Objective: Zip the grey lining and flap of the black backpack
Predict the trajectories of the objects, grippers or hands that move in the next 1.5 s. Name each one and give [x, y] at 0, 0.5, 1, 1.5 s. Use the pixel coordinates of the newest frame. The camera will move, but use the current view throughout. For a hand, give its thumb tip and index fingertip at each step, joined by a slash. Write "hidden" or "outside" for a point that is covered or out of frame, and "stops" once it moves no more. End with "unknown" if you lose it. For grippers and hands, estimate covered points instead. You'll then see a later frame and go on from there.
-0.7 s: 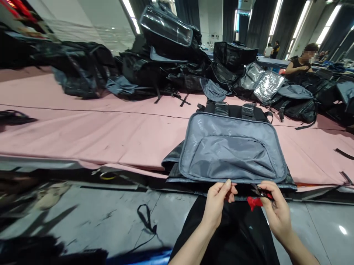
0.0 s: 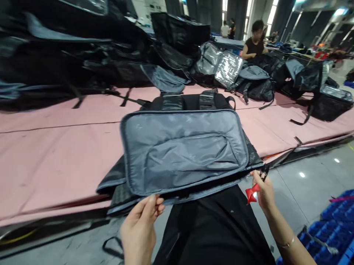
black thread snips with red ribbon: [260, 180] [257, 179] [268, 180] [252, 184]
right hand: [255, 171]/[251, 174] [252, 170]/[250, 171] [266, 172]/[260, 172] [247, 177]/[247, 179]

